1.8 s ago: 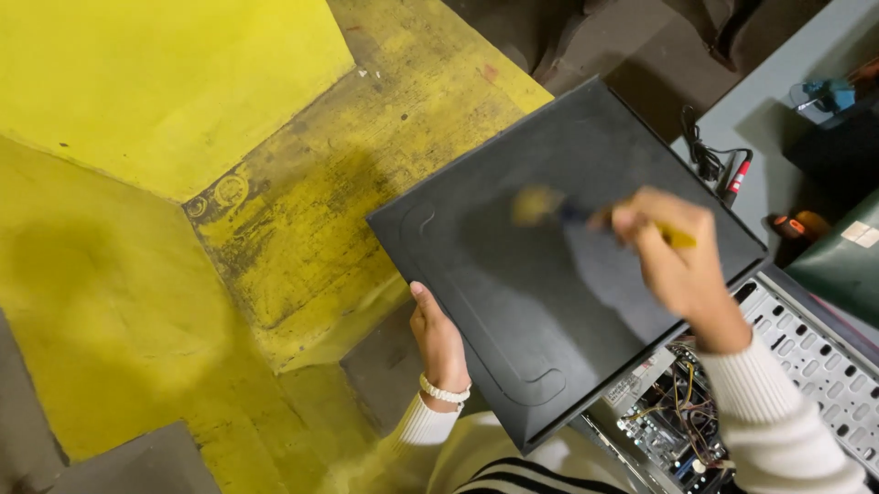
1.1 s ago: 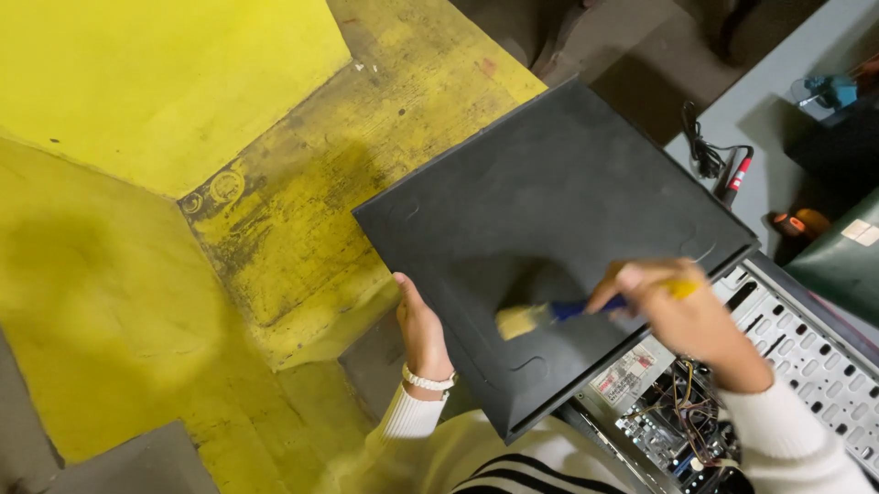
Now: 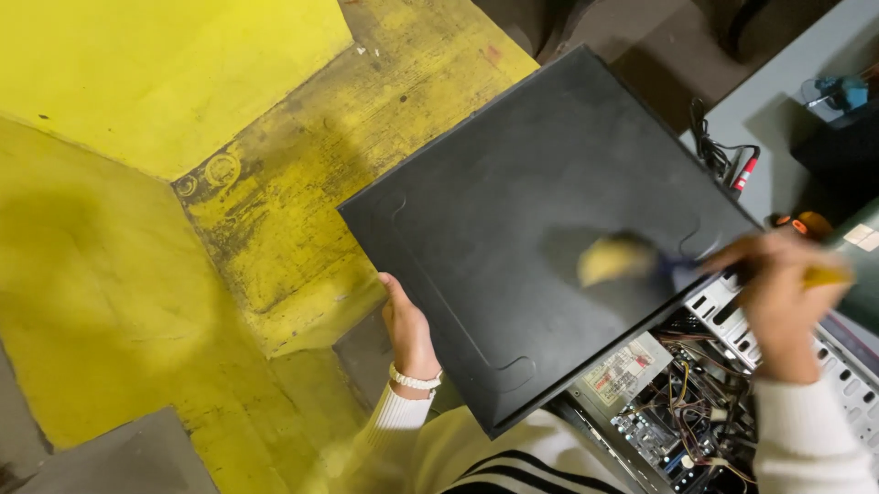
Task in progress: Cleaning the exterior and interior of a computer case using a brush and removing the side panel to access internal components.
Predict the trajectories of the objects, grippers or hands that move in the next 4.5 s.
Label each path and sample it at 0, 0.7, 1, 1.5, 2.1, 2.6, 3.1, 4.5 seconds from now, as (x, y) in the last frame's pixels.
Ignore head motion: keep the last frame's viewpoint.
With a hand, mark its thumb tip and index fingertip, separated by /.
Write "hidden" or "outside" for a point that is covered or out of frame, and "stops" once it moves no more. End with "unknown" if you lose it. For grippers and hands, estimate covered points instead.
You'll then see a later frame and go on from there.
black computer side panel: (544, 236) (535, 252) (529, 255) (523, 250) (515, 278) (505, 280) (535, 284) (513, 281)
blue and yellow paintbrush: (691, 269) (695, 190) (617, 219) (677, 80) (652, 163) (637, 214) (605, 154) (613, 182)
left hand: (378, 274)/(403, 308) (376, 275)/(386, 308) (381, 281)/(396, 311) (367, 283)/(378, 326) (356, 278)/(360, 325) (363, 274)/(368, 318) (377, 274)/(375, 318) (367, 275)/(367, 317)
right hand: (785, 239)/(712, 265) (768, 189)/(699, 203) (685, 177)/(640, 210) (730, 69)/(696, 94) (638, 111)/(680, 145) (634, 156)/(633, 193) (658, 92)/(618, 138) (674, 118)/(633, 163)

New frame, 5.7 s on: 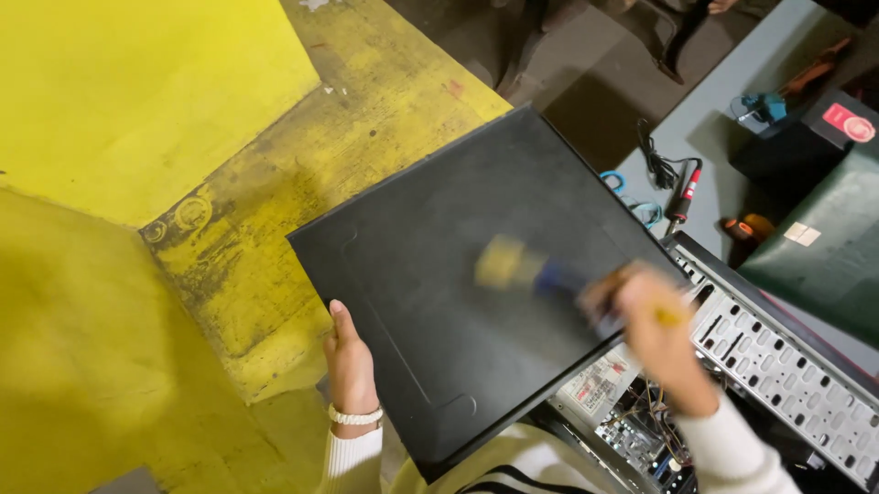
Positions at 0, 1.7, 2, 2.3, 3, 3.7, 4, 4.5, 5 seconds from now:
black computer side panel: (483, 285) (556, 276) (771, 344) outside outside (863, 275) (868, 277) (846, 269) (846, 269)
blue and yellow paintbrush: (570, 284) outside outside outside outside outside outside outside outside
left hand: (336, 304)/(341, 354) (436, 276)/(432, 286) (612, 257)/(589, 295) (743, 265)/(716, 291) (810, 167)/(782, 179) (758, 217)/(753, 189) (763, 228)/(780, 206) (652, 282)/(671, 267) (563, 320)/(570, 328)
right hand: (631, 284)/(599, 314) outside outside outside outside outside outside outside outside

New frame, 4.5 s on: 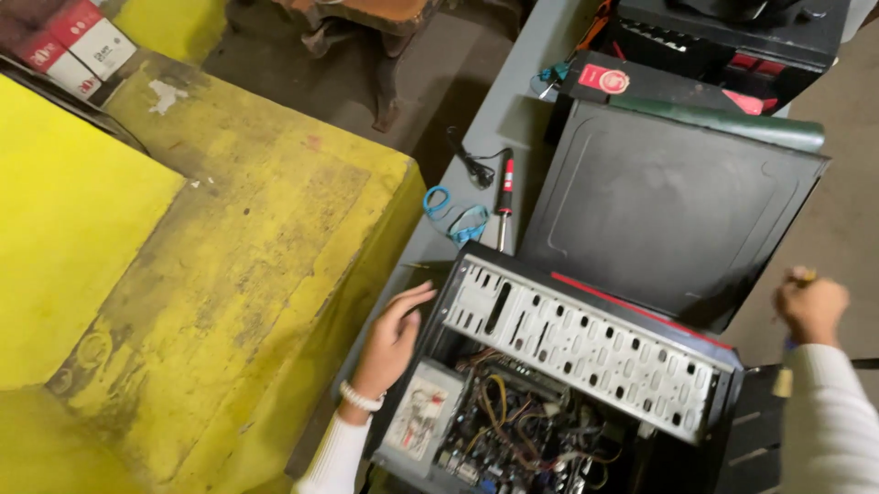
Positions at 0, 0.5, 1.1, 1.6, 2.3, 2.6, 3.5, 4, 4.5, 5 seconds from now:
blue and yellow paintbrush: (793, 336) (710, 412) (317, 403) (560, 468) (564, 381) (725, 424) (474, 313) (471, 333) (431, 385) outside
left hand: (415, 314)/(433, 291) (357, 376)/(369, 380) (311, 397)/(342, 423) (372, 403)/(387, 377) (396, 403)/(401, 370) (397, 402)/(401, 370) (398, 402)/(407, 371) (369, 379)/(387, 365) (341, 367)/(329, 362) (344, 369)/(336, 378)
right hand: (794, 268)/(797, 288) (736, 491)/(703, 436) (302, 463)/(311, 430) (580, 487)/(558, 476) (604, 404)/(577, 411) (700, 426)/(688, 444) (506, 312)/(496, 334) (514, 323)/(494, 354) (426, 398)/(431, 403) (390, 488)/outside

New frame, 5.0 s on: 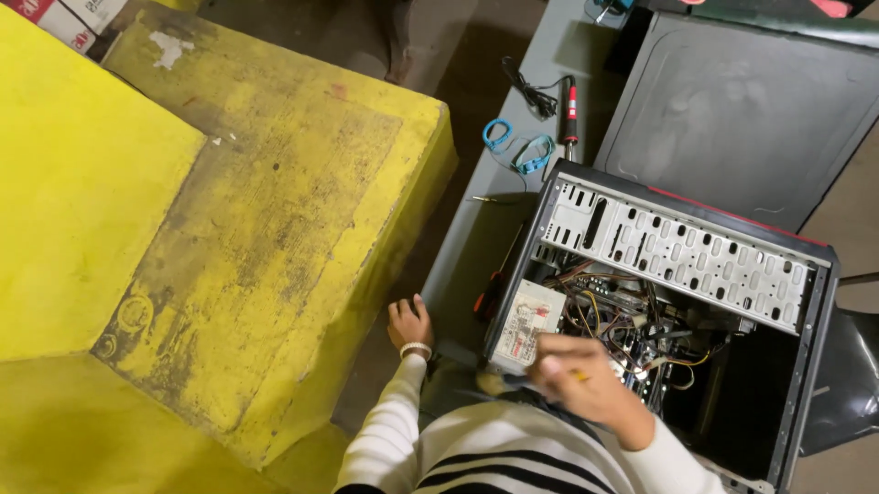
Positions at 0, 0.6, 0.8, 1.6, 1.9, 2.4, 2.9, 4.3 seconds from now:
blue and yellow paintbrush: (533, 379) (561, 360) (566, 384) (588, 409) (668, 441) (711, 462) outside outside
left hand: (418, 294)/(409, 304) (416, 296)/(409, 307) (416, 297)/(411, 307) (415, 299)/(408, 307) (415, 299)/(408, 306) (417, 307)/(408, 307) (466, 321)/(468, 310) (509, 319)/(493, 314)
right hand: (544, 353)/(547, 382) (583, 362)/(588, 386) (639, 333)/(607, 386) (637, 403)/(608, 426) (746, 457)/(674, 446) (778, 449)/(725, 466) outside outside

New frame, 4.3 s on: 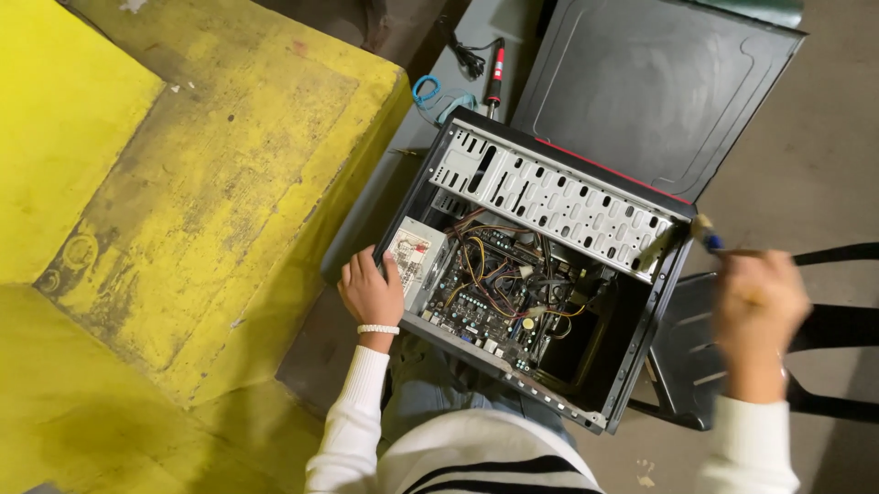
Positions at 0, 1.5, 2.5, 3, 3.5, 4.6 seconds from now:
blue and yellow paintbrush: (722, 255) (599, 196) (447, 146) (547, 175) (497, 202) (370, 201)
left hand: (385, 252)/(376, 249) (382, 250)/(380, 238) (386, 247)/(384, 235) (386, 249)/(382, 237) (388, 249)/(379, 235) (368, 198)/(369, 216)
right hand: (738, 267)/(719, 285) (571, 193)/(580, 173) (476, 89)/(448, 135) (574, 164)/(543, 168) (517, 193)/(499, 204) (420, 310)/(416, 302)

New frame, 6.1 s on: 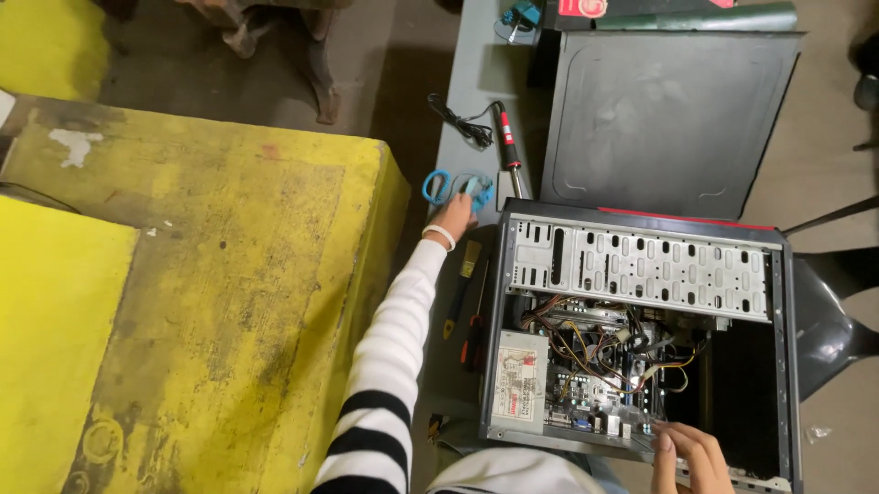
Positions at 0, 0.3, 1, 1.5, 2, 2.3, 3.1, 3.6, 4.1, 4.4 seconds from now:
blue anti-static wrist strap: (464, 191) (435, 166) (704, 480) outside outside outside outside outside outside outside
left hand: (474, 211)/(466, 204) (439, 174)/(435, 181) outside outside outside outside outside outside outside outside
right hand: (664, 435)/(654, 433) (679, 416)/(670, 413) (719, 482)/(726, 474) (724, 489)/(733, 488) outside outside/(732, 447) outside (774, 483)/outside outside outside

